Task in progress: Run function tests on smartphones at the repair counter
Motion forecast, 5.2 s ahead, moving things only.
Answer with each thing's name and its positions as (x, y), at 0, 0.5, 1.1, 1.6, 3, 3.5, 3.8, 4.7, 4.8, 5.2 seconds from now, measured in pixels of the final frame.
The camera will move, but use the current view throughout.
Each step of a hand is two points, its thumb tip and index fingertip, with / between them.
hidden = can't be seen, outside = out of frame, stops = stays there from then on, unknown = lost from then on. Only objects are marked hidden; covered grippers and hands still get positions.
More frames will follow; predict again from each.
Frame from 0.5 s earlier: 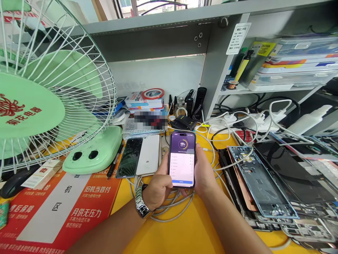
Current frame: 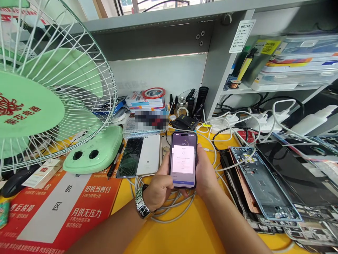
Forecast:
right hand: (196, 143)/(179, 148) (195, 143)/(177, 151) (181, 159)/(178, 151) (189, 148)/(177, 152) unknown

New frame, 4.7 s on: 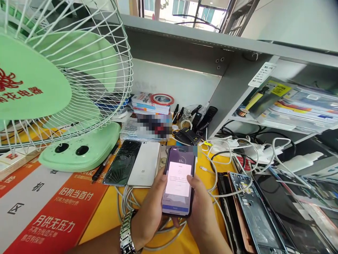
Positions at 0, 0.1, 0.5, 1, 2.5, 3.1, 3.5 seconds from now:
left hand: (168, 174)/(175, 165) (168, 174)/(176, 166) (170, 175)/(176, 164) (170, 175)/(175, 166) (165, 167)/(185, 170) (166, 168)/(189, 173) (165, 164)/(177, 165)

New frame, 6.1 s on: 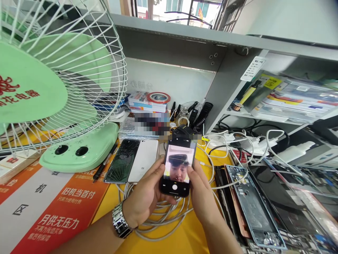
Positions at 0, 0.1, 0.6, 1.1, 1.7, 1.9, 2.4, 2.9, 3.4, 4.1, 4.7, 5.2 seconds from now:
dark smartphone with lit screen: (178, 165) (174, 162) stops
left hand: (169, 165)/(174, 158) (166, 162)/(172, 155) (164, 161)/(172, 156) (164, 161)/(172, 157) (164, 161)/(172, 156) (164, 161)/(172, 156) (163, 160)/(172, 156) (161, 160)/(171, 155) (160, 160)/(170, 156) (162, 160)/(172, 155) (171, 187)/(173, 157) (168, 186)/(173, 157)

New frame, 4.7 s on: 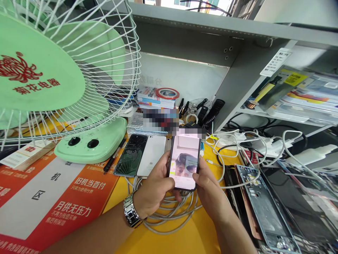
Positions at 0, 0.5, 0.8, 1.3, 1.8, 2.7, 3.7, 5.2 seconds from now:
left hand: (182, 183)/(183, 154) (179, 183)/(183, 154) (178, 183)/(184, 154) (178, 182)/(183, 152) (176, 180)/(180, 153) (164, 163)/(173, 149) (164, 163)/(174, 150) (175, 163)/(186, 156)
right hand: (192, 172)/(184, 154) (203, 164)/(186, 152) (205, 164)/(186, 152) (192, 172)/(185, 153) (183, 184)/(184, 155) (178, 186)/(182, 159) (179, 185)/(182, 156) (205, 158)/(184, 157)

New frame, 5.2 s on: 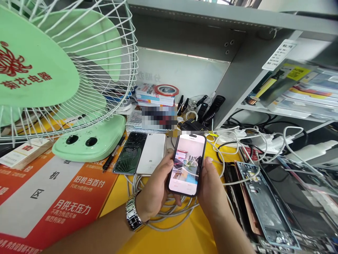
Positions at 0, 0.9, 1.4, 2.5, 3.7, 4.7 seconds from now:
dark smartphone with lit screen: (187, 164) (192, 167) (193, 169) (188, 166) (189, 165) (191, 168)
left hand: (175, 160)/(185, 154) (200, 191)/(188, 157) (186, 184)/(184, 157) (180, 187)/(183, 155) (180, 187)/(184, 153) (182, 190)/(186, 157)
right hand: (205, 155)/(184, 155) (216, 156)/(188, 153) (221, 158)/(189, 158) (186, 167)/(187, 159) (194, 161)/(190, 153) (201, 157)/(192, 159)

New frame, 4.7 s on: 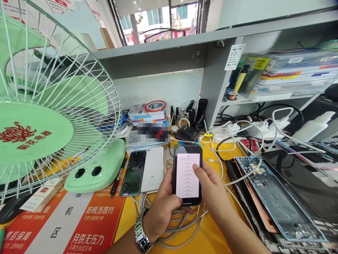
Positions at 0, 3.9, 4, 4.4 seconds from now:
dark smartphone with lit screen: (187, 175) (180, 182) (178, 181) (178, 184)
left hand: (183, 200)/(183, 165) (164, 168)/(187, 164) stops

